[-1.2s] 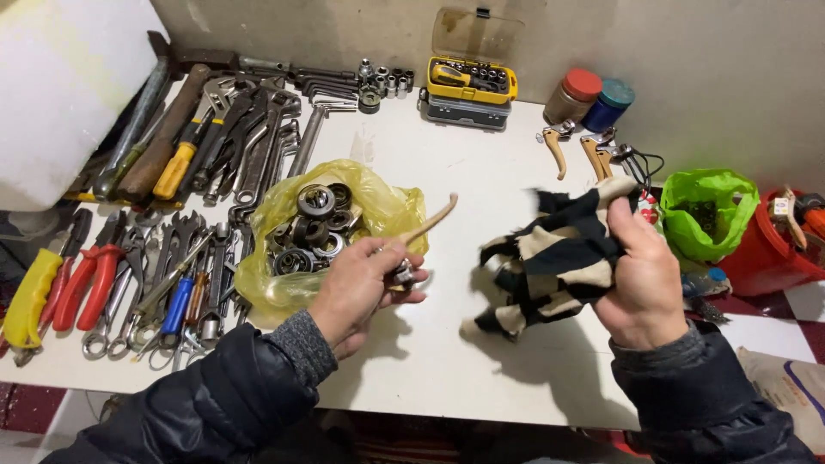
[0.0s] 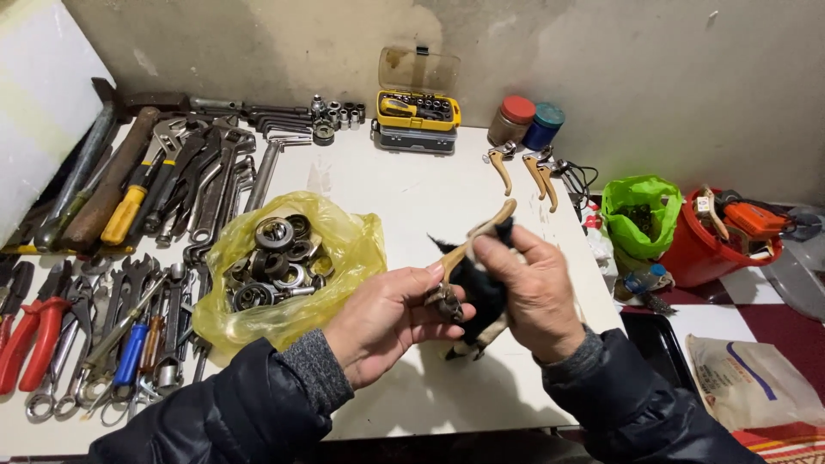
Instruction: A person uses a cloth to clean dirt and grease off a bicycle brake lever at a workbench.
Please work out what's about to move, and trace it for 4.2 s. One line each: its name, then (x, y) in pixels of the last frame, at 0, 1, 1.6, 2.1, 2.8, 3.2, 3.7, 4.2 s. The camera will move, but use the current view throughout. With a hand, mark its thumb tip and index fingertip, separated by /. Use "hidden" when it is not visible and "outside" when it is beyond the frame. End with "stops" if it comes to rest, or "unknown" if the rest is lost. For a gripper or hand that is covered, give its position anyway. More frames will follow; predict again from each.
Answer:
tan bicycle brake lever: (462, 251) (470, 240) (447, 262) (445, 273) (431, 247) (434, 270) (424, 278) (432, 250)
black and beige checkered cloth: (481, 294) (467, 319) (489, 320) (495, 303) (490, 289) (460, 302) (464, 328) (464, 328)
left hand: (441, 270)/(458, 278) (445, 256)/(470, 263) (437, 280)/(434, 277) (429, 270)/(429, 287) (416, 260)/(403, 255) (426, 284)/(411, 284) (411, 281)/(402, 275) (405, 231)/(423, 249)
right hand: (479, 244)/(472, 239) (465, 250)/(454, 241) (500, 240)/(490, 241) (505, 252)/(498, 247) (508, 221)/(518, 230) (484, 249)/(476, 243) (452, 302)/(441, 271) (456, 272)/(450, 270)

